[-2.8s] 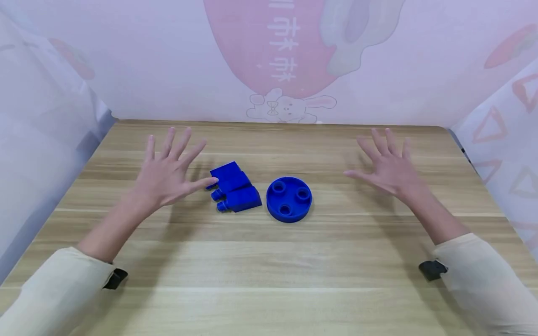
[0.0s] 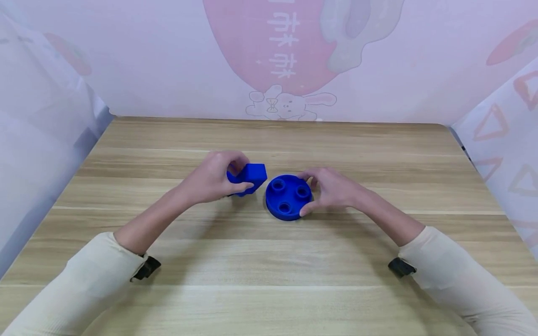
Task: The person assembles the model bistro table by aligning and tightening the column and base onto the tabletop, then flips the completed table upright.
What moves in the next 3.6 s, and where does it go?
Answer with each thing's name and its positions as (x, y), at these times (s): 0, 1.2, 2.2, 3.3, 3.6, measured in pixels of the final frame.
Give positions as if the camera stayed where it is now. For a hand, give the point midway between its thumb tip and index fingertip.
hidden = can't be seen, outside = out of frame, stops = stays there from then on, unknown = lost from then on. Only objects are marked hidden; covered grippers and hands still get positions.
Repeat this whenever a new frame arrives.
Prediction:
blue square leg with threaded tip: (251, 178) (286, 190) (293, 198) (283, 202) (283, 202)
left hand: (240, 178) (274, 187) (285, 198) (275, 199) (279, 203)

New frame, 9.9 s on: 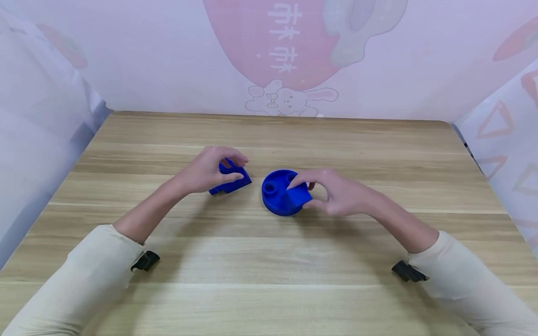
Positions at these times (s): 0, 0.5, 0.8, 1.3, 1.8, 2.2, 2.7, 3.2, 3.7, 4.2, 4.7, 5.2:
round blue tabletop with three sockets: (284, 192) (286, 192) (285, 191) (291, 199) stops
blue square leg with threaded tip: (296, 197) (300, 195) (304, 190) (311, 183) stops
blue square leg with threaded tip: (232, 182) (234, 180) (237, 180) (237, 179) (239, 182) (247, 180) (267, 176) (288, 192) (299, 206) (298, 205) (288, 205) (287, 202)
left hand: (234, 170) (233, 173) (233, 174) (233, 176) (235, 178) (242, 175) (257, 174) (278, 188) (288, 202) (294, 206) (278, 203) (280, 200)
right hand: (286, 198) (286, 196) (292, 189) (299, 180) (301, 184) stops

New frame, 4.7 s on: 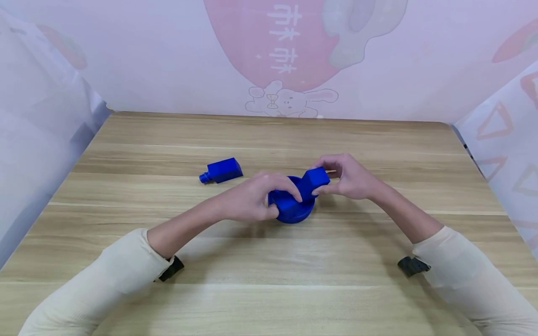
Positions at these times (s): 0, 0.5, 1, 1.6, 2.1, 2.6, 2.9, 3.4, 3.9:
blue square leg with threaded tip: (287, 205) (285, 202) (287, 194) (293, 197) (296, 196) (291, 208) stops
left hand: (278, 203) (279, 200) (281, 191) (286, 191) (287, 193) (282, 212) (286, 208) (281, 206) (280, 207)

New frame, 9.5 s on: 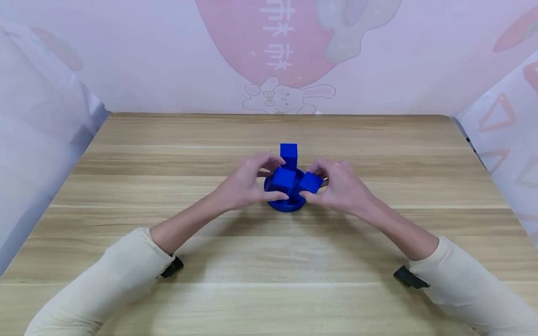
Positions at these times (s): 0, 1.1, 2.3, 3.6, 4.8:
blue square leg with threaded tip: (282, 184) (270, 187) (272, 176) (279, 184) (270, 187)
left hand: (275, 181) (264, 188) (264, 170) (272, 179) (262, 185)

